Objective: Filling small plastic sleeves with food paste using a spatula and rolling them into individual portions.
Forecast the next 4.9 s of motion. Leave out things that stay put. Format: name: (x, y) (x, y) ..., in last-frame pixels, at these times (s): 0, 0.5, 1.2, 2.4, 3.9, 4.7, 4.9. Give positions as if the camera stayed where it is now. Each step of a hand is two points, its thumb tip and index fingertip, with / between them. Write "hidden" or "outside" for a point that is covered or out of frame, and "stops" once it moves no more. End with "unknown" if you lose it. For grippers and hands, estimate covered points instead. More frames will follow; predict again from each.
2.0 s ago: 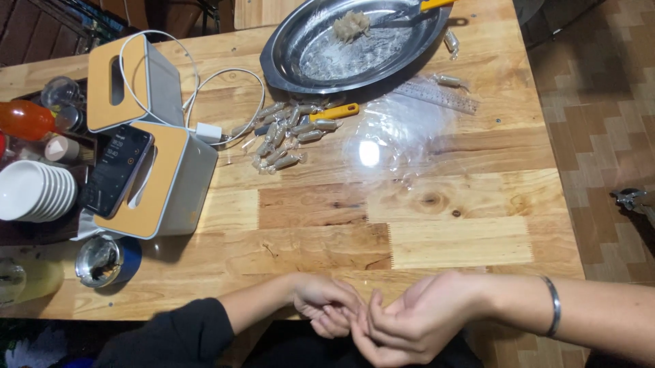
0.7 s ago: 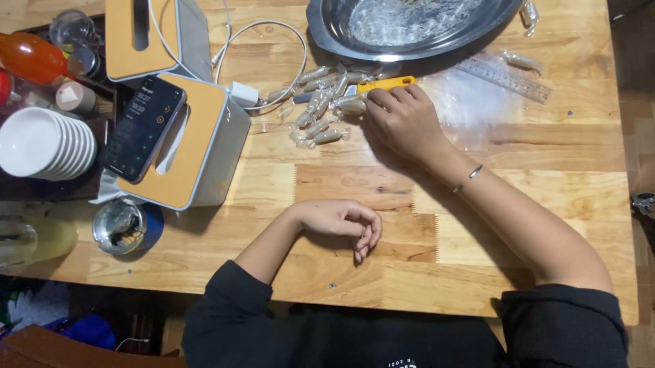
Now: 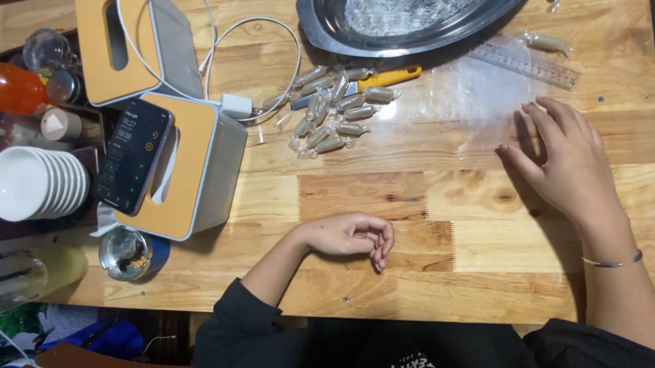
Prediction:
plastic-wrapped paste roll: (351, 129) (351, 129) (445, 140) (519, 294) (514, 278) (507, 282) (509, 298)
left hand: (374, 246)/(385, 257) (360, 183)/(363, 173) (437, 161)/(448, 135) (484, 298)/(512, 283) (470, 280)/(477, 289) (433, 291)/(461, 274) (446, 340)/(416, 323)
right hand: (504, 147)/(526, 105) (504, 138)/(507, 127) (507, 143)/(507, 123) (538, 310)/(520, 266) (552, 284)/(542, 293) (569, 299)/(555, 294) (609, 311)/(573, 325)

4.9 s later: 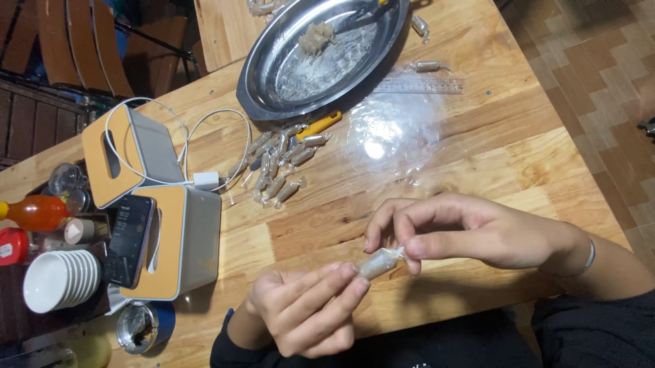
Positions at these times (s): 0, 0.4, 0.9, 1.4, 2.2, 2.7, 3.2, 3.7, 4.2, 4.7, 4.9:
plastic-wrapped paste roll: (378, 264) (376, 254) (383, 261) (387, 260) (382, 258) (360, 232) (346, 208) (361, 209) (377, 210) (396, 212) (384, 235)
left hand: (347, 313)/(339, 311) (345, 284)/(341, 275) (344, 315)/(337, 313) (359, 282)/(350, 279) (359, 280)/(353, 280) (331, 254)/(320, 251) (319, 207)/(312, 212) (342, 272)/(337, 269) (366, 357)/(379, 351) (345, 271)/(311, 226) (357, 239)/(362, 250)
right hand: (411, 247)/(415, 269) (401, 248)/(388, 231) (412, 224)/(428, 283) (412, 266)/(412, 262) (414, 252)/(425, 264) (385, 228)/(380, 225) (356, 199)/(379, 199) (369, 287)/(340, 280) (390, 352)/(359, 343) (419, 208)/(388, 210) (408, 234)/(403, 258)

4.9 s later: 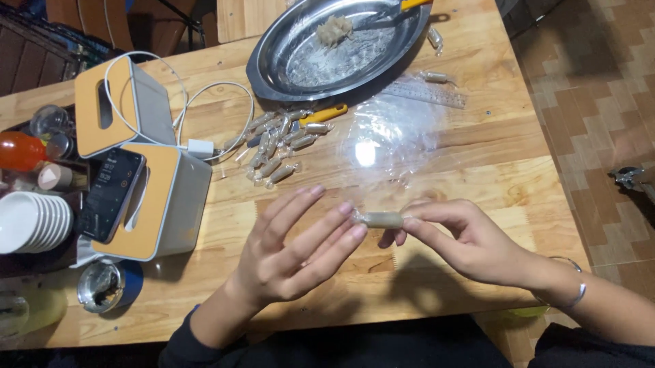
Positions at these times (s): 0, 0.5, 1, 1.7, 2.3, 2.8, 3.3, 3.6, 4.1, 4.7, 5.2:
plastic-wrapped paste roll: (382, 220) (383, 239) (372, 280) (369, 243) (254, 161) (258, 124) stops
yellow-handled metal spatula: (397, 9) (397, 9) hidden hidden hidden hidden hidden hidden hidden outside outside
clear plastic wrapping sheet: hidden hidden hidden hidden hidden hidden (396, 164) (383, 178) (389, 180) stops
left hand: (354, 221)/(361, 229) (362, 257)/(365, 230) (357, 288)/(363, 292) (354, 249)/(354, 255) (269, 147)/(266, 152) (329, 189)/(332, 176) (389, 193)/(356, 138) (369, 170)/(371, 162) (371, 172)/(378, 162) (370, 168)/(383, 166) (371, 167)/(383, 170)
right hand: (404, 223)/(394, 248) (406, 236)/(406, 265) (399, 268)/(383, 279) (400, 229)/(370, 226) (412, 155)/(409, 140) (419, 149)/(420, 140) (403, 170)/(416, 145) (397, 170)/(401, 146) (398, 169)/(395, 161) outside outside

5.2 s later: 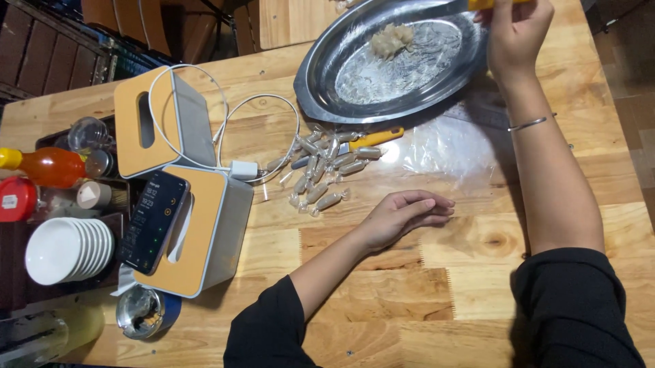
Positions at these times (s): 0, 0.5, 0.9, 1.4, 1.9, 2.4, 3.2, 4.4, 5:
yellow-handled metal spatula: (467, 5) (422, 22) (409, 53) (399, 65) (407, 63) (398, 76) (417, 64) (407, 63) (411, 47)
right hand: outside/(487, 10) (434, 9)/(443, 1) (404, 56)/(414, 54) (392, 74)/(403, 65) (402, 62)/(410, 64) (395, 71)/(403, 82) (419, 48)/(427, 68) (408, 60)/(411, 66) (428, 34)/(416, 45)

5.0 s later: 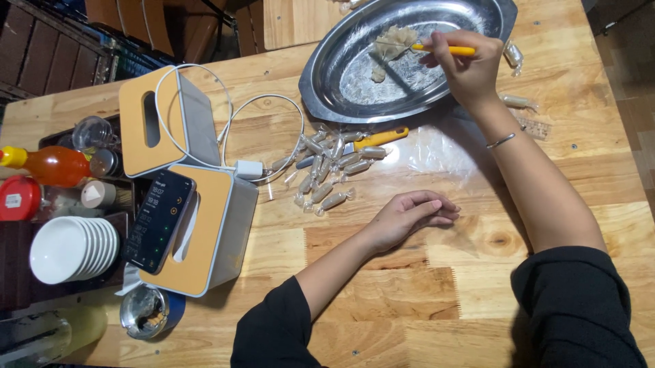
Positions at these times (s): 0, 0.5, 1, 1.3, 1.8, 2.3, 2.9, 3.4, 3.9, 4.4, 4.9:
yellow-handled metal spatula: (417, 47) (420, 56) (426, 55) (425, 48) (434, 48) (425, 62) (427, 63) (437, 51) (430, 58) (451, 43) (431, 62)
right hand: (434, 34)/(422, 45) (437, 31)/(425, 57) (447, 23)/(431, 54) (447, 26)/(432, 51) (463, 16)/(442, 44) (447, 39)/(432, 62) (446, 42)/(433, 64) (471, 13)/(448, 42) (464, 18)/(442, 45) (487, 9)/(460, 35) (461, 26)/(436, 55)

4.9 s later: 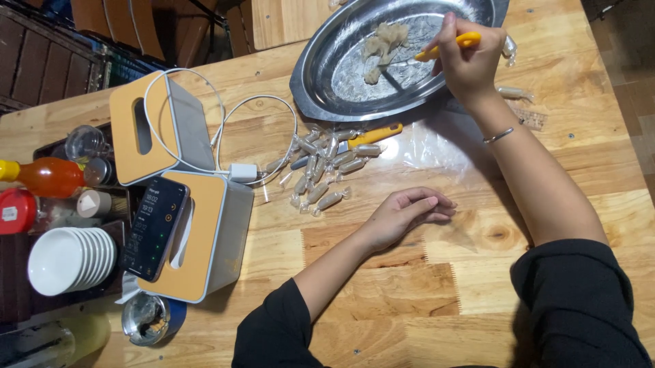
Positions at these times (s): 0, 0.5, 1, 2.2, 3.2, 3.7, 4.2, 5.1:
right hand: (449, 18)/(425, 49) (447, 17)/(432, 43) (436, 27)/(436, 58) (414, 51)/(419, 62) (432, 31)/(430, 46) (421, 43)/(422, 53) (421, 50)/(417, 65) (447, 17)/(428, 35)

